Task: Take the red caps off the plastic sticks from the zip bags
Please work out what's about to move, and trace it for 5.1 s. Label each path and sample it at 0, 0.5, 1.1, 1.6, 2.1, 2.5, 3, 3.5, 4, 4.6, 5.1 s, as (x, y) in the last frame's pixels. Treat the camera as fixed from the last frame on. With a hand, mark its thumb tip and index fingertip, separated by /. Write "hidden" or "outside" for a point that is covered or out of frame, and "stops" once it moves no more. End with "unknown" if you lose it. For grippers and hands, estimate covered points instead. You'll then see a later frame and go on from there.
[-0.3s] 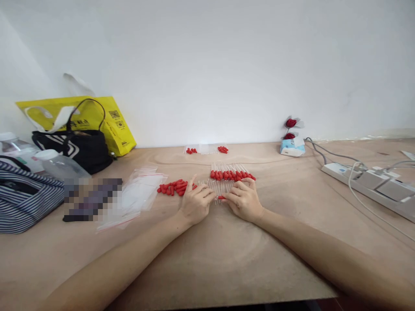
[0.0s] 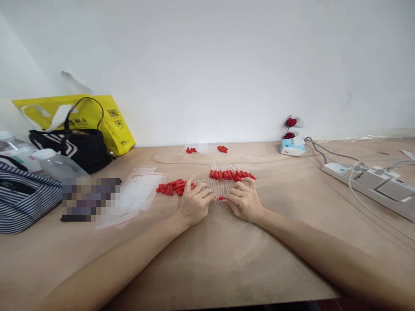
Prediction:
red rubber cap: (221, 198) (226, 197) (239, 184) hidden hidden hidden hidden hidden hidden hidden hidden
clear dropper stick: (215, 199) (214, 194) (206, 183) hidden hidden hidden hidden hidden hidden hidden hidden
red rubber cap: hidden hidden hidden (242, 173) (236, 187) (224, 198) (242, 187) (242, 186) (241, 186) (241, 186) hidden
clear dropper stick: hidden hidden hidden (235, 168) (222, 188) (217, 198) (199, 190) (197, 178) (202, 190) hidden hidden
red rubber cap: hidden hidden hidden hidden hidden hidden hidden hidden hidden (246, 174) (230, 190)
clear dropper stick: hidden hidden hidden hidden hidden hidden hidden hidden hidden (238, 169) (216, 186)
left hand: (214, 196)/(216, 198) (211, 197)/(214, 197) (209, 184)/(206, 176) (211, 182)/(207, 177) (211, 195)/(213, 182) (216, 198)/(217, 198) (200, 191)/(203, 193) (200, 175)/(201, 177) (204, 184)/(207, 180) (196, 189)/(197, 189) (207, 195)/(209, 181)
right hand: (224, 199)/(225, 200) (230, 198)/(229, 199) (240, 183)/(245, 185) (236, 171)/(239, 176) (235, 189)/(233, 189) (223, 200)/(222, 197) (243, 188)/(241, 190) (248, 181)/(249, 181) (246, 180)/(246, 182) (242, 173)/(244, 176) (234, 190)/(232, 191)

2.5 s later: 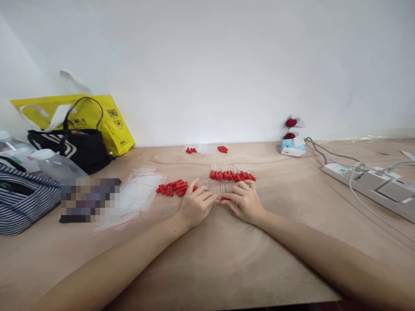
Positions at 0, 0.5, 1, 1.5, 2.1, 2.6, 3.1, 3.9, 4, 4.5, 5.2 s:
red rubber cap: (224, 199) (243, 188) (243, 187) (242, 187) (242, 187) hidden hidden hidden hidden hidden hidden
clear dropper stick: (218, 199) (199, 190) (197, 179) (203, 191) hidden hidden hidden hidden hidden hidden hidden
red rubber cap: hidden hidden hidden hidden (246, 175) (231, 190) (223, 198) (221, 199) (221, 200) (244, 180) (242, 183)
clear dropper stick: hidden hidden hidden hidden (239, 170) (217, 187) (215, 198) (215, 200) (215, 200) (205, 182) (206, 186)
left hand: (216, 199)/(218, 199) (201, 192)/(203, 194) (200, 175)/(202, 177) (204, 184)/(207, 181) (196, 190)/(198, 189) (208, 196)/(210, 182) (213, 197)/(213, 198) (213, 197)/(214, 200) (214, 198)/(216, 200) (199, 185)/(200, 187) (205, 182)/(206, 181)
right hand: (224, 201)/(222, 198) (243, 189)/(242, 191) (249, 182)/(249, 182) (247, 181)/(247, 183) (243, 174)/(245, 177) (235, 191)/(233, 192) (221, 201)/(220, 197) (224, 200)/(224, 202) (224, 201)/(224, 203) (244, 180)/(244, 180) (242, 181)/(244, 184)

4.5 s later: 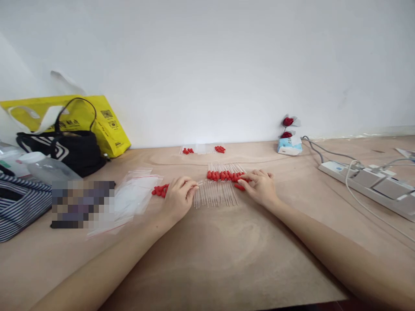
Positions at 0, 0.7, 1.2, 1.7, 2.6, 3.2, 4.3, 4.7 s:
red rubber cap: (209, 175) (209, 175) (209, 174) (202, 175) (210, 200) (210, 202) (158, 184) hidden
clear dropper stick: hidden (210, 166) (211, 166) (214, 164) (216, 201) (216, 203) (224, 191) (219, 196)
left hand: (195, 187)/(196, 189) (202, 183)/(203, 182) (212, 173)/(205, 176) (203, 178)/(199, 180) (209, 200)/(211, 200) (206, 200)/(210, 204) (164, 181)/(161, 181) (169, 176)/(167, 179)
right hand: (241, 180)/(241, 180) (239, 182)/(241, 184) (244, 180)/(244, 184) (240, 181)/(239, 182) (222, 199)/(217, 200) (222, 201)/(218, 202) (222, 191)/(222, 192) (216, 201)/(222, 196)

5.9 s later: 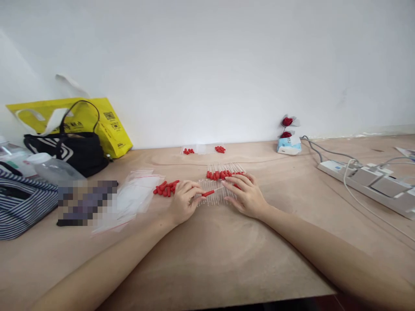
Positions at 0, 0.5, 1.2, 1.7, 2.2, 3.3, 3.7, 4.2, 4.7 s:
red rubber cap: (207, 194) (213, 197) (214, 200) (213, 200) (204, 195) (172, 181) hidden hidden hidden
clear dropper stick: (220, 188) (222, 197) (220, 200) (219, 200) (230, 191) (223, 195) hidden hidden hidden
red rubber cap: hidden hidden hidden hidden (209, 175) (209, 175) (211, 176) (203, 173) (215, 194)
clear dropper stick: hidden hidden hidden hidden hidden hidden (212, 167) (210, 164) (224, 193)
left hand: (204, 196)/(204, 195) (213, 200)/(217, 193) (206, 200)/(215, 202) (207, 201)/(214, 202) (200, 196)/(205, 195) (176, 174)/(174, 175) (221, 179)/(218, 173) (202, 177)/(204, 176) (207, 197)/(211, 198)
right hand: (227, 198)/(222, 185) (224, 197)/(222, 196) (225, 199)/(219, 201) (226, 199)/(221, 200) (232, 192)/(229, 191) (223, 195)/(227, 190) (241, 181)/(241, 184) (238, 185)/(235, 183) (226, 195)/(220, 192)

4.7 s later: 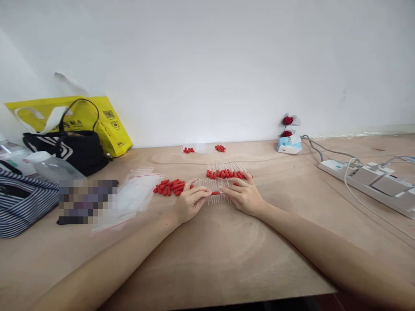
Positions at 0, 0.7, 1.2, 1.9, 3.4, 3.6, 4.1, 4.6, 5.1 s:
red rubber cap: (215, 193) (214, 199) (204, 194) (157, 172) hidden hidden hidden hidden hidden
red rubber cap: hidden hidden (209, 174) (209, 174) (205, 173) (199, 172) (208, 195) (208, 198) (206, 199)
clear dropper stick: hidden hidden hidden hidden (207, 162) (206, 161) (218, 195) (216, 198) (216, 199)
left hand: (207, 195)/(211, 197) (211, 198)/(216, 201) (202, 194)/(209, 197) (160, 176)/(157, 173) (205, 170)/(202, 175) (200, 174)/(199, 177) (209, 197)/(208, 195) (206, 199)/(209, 201) (204, 199)/(209, 201)
right hand: (226, 194)/(220, 191) (227, 196)/(219, 197) (234, 192)/(227, 192) (229, 185)/(228, 187) (240, 180)/(240, 183) (240, 181)/(238, 179) (225, 195)/(222, 192) (225, 197)/(222, 198) (226, 198)/(223, 198)

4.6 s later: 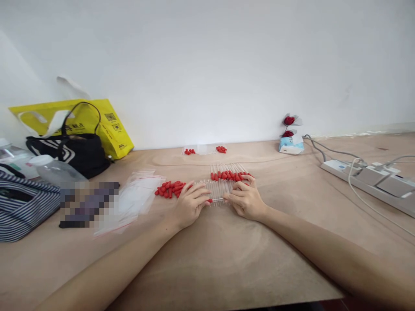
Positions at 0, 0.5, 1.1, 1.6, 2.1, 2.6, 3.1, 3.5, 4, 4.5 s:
red rubber cap: (209, 200) (208, 201) (166, 178) (163, 184) hidden hidden hidden hidden hidden hidden
clear dropper stick: (218, 200) (218, 201) (226, 186) (218, 191) (219, 192) hidden hidden hidden hidden hidden
red rubber cap: hidden hidden (213, 177) (213, 177) (213, 177) (213, 177) (211, 176) (209, 175) (228, 191) (222, 201)
clear dropper stick: hidden hidden hidden hidden hidden (213, 168) (205, 166) (198, 164) (218, 191) (215, 201)
left hand: (208, 201)/(211, 202) (205, 201)/(210, 203) (167, 181)/(166, 174) (171, 183)/(166, 184) (163, 180)/(160, 182) (202, 176)/(200, 178) unknown
right hand: (227, 198)/(224, 200) (228, 199)/(225, 200) (228, 186)/(225, 187) (217, 192)/(222, 195) (219, 191)/(225, 192) (241, 187)/(239, 188) (239, 187)/(237, 188) (230, 188)/(229, 188) (227, 193)/(226, 191) (222, 202)/(222, 201)

